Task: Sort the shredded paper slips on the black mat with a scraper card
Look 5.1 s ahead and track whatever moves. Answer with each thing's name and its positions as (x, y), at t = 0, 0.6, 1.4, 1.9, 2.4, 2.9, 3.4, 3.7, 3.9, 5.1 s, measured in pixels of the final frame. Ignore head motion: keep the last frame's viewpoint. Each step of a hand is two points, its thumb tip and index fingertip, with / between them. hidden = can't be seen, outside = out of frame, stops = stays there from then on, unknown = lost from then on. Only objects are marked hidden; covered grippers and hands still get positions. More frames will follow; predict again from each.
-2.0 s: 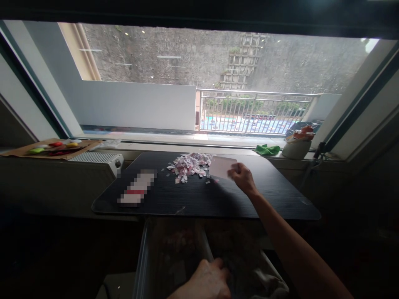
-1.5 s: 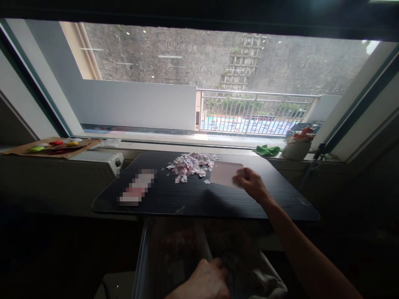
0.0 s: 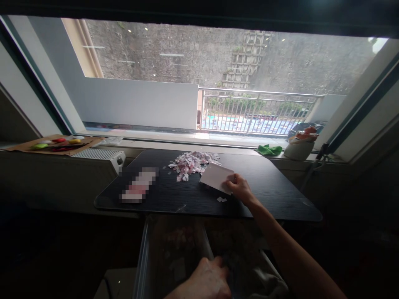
pale pink scraper card: (217, 178) (235, 186) (239, 202) (211, 192) (206, 186) (206, 194) (209, 191) (203, 194) (200, 197) (218, 168)
left hand: (226, 298)/(220, 297) (225, 296)/outside outside (234, 298)/(232, 298) unknown
right hand: (226, 182)/(226, 178) (245, 189)/(244, 185) (249, 203)/(248, 199) (223, 194)/(222, 190) (215, 188)/(215, 184) (215, 195)/(215, 191) (218, 194)/(218, 190) (212, 197)/(214, 194) (211, 198)/(213, 194) (225, 172)/(225, 168)

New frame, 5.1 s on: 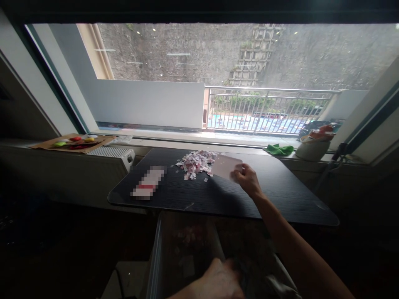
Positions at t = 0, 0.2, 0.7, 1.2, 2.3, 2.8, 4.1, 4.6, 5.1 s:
pale pink scraper card: (226, 168) (223, 171) (223, 172) (225, 178) (220, 180) (223, 183) (216, 181) (228, 180) (222, 183)
right hand: (234, 172)/(234, 167) (231, 172)/(231, 168) (232, 175)/(231, 170) (234, 179)/(231, 173) (231, 180)/(228, 175) (233, 184)/(228, 179) (229, 183)/(225, 178) (239, 183)/(237, 177) (233, 184)/(230, 178)

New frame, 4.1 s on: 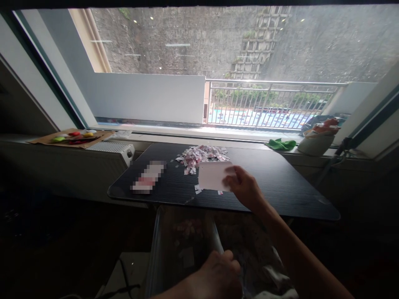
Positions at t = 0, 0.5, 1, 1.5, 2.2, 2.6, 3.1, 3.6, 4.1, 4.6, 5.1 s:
pale pink scraper card: (215, 176) (228, 175) (221, 178) (216, 180) (213, 187) (210, 189) (213, 188) (228, 175) (237, 170) (229, 175) (223, 186)
right hand: (228, 178)/(225, 173) (239, 177)/(236, 172) (233, 179)/(230, 173) (228, 180)/(225, 175) (226, 185)/(223, 180) (220, 187)/(218, 183) (222, 189)/(221, 185) (238, 178)/(238, 174) (244, 174)/(244, 170) (238, 179)/(236, 173) (236, 185)/(233, 181)

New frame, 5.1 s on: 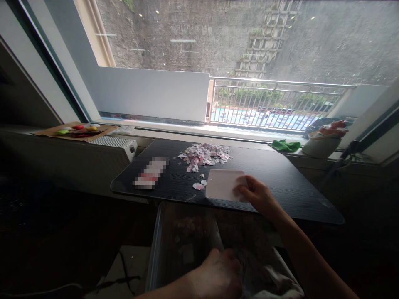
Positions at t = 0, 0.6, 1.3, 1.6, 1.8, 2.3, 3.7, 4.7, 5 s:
pale pink scraper card: (225, 185) (225, 189) (218, 192) (225, 182) (221, 180) (219, 184) (230, 178) (245, 181) (247, 178)
left hand: (234, 297)/(228, 292) (235, 295)/(229, 291) (235, 295)/(229, 291) (234, 297)/(227, 293) (235, 297)/(228, 291) (235, 298)/(228, 292) (235, 293)/(227, 294) (231, 294)/(224, 290) (227, 294)/(216, 293)
right hand: (238, 185)/(236, 180) (235, 189)/(234, 185) (229, 192)/(226, 188) (236, 184)/(235, 181) (232, 184)/(232, 180) (231, 184)/(230, 180) (243, 181)/(241, 176) (258, 182)/(256, 178) (258, 182)/(257, 179)

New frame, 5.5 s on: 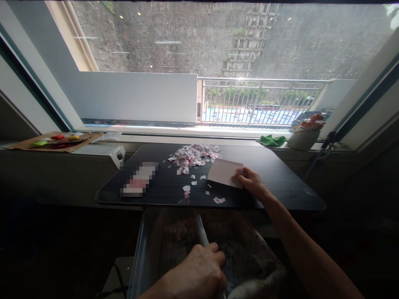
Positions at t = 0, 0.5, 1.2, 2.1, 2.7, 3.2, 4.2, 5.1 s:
pale pink scraper card: (225, 174) (224, 184) (238, 186) (208, 182) (206, 187) (201, 187) (206, 179) (173, 176)
clear divided plastic bin: (206, 246) (205, 246) (206, 245) (211, 246) (211, 246) (211, 246) (212, 245) (213, 241)
left hand: (221, 290)/(213, 293) (220, 289)/(213, 292) (219, 287)/(217, 290) (230, 295)/(223, 292) (231, 292)/(223, 288) (231, 294)/(224, 290) (231, 291)/(224, 289) (235, 288)/(227, 287)
right hand: (236, 175)/(236, 173) (234, 185)/(234, 182) (249, 188)/(250, 186) (218, 186)/(219, 184) (216, 188)/(216, 184) (211, 189)/(211, 186) (216, 182)/(216, 179) (186, 175)/(182, 173)

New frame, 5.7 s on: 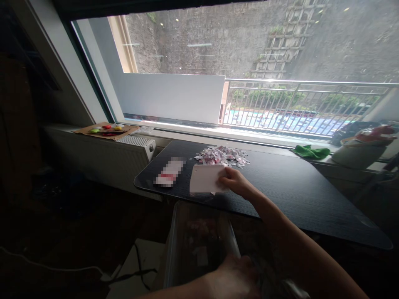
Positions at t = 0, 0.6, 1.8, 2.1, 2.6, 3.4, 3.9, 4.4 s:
pale pink scraper card: (208, 179) (211, 179) (234, 183) (238, 184) (240, 191) (237, 181) (249, 193) (240, 200)
right hand: (220, 179)/(220, 177) (223, 182)/(223, 179) (248, 186)/(247, 183) (250, 189)/(251, 186) (254, 196)/(254, 195) (249, 187)/(248, 183) (260, 200)/(260, 199) (254, 202)/(252, 200)

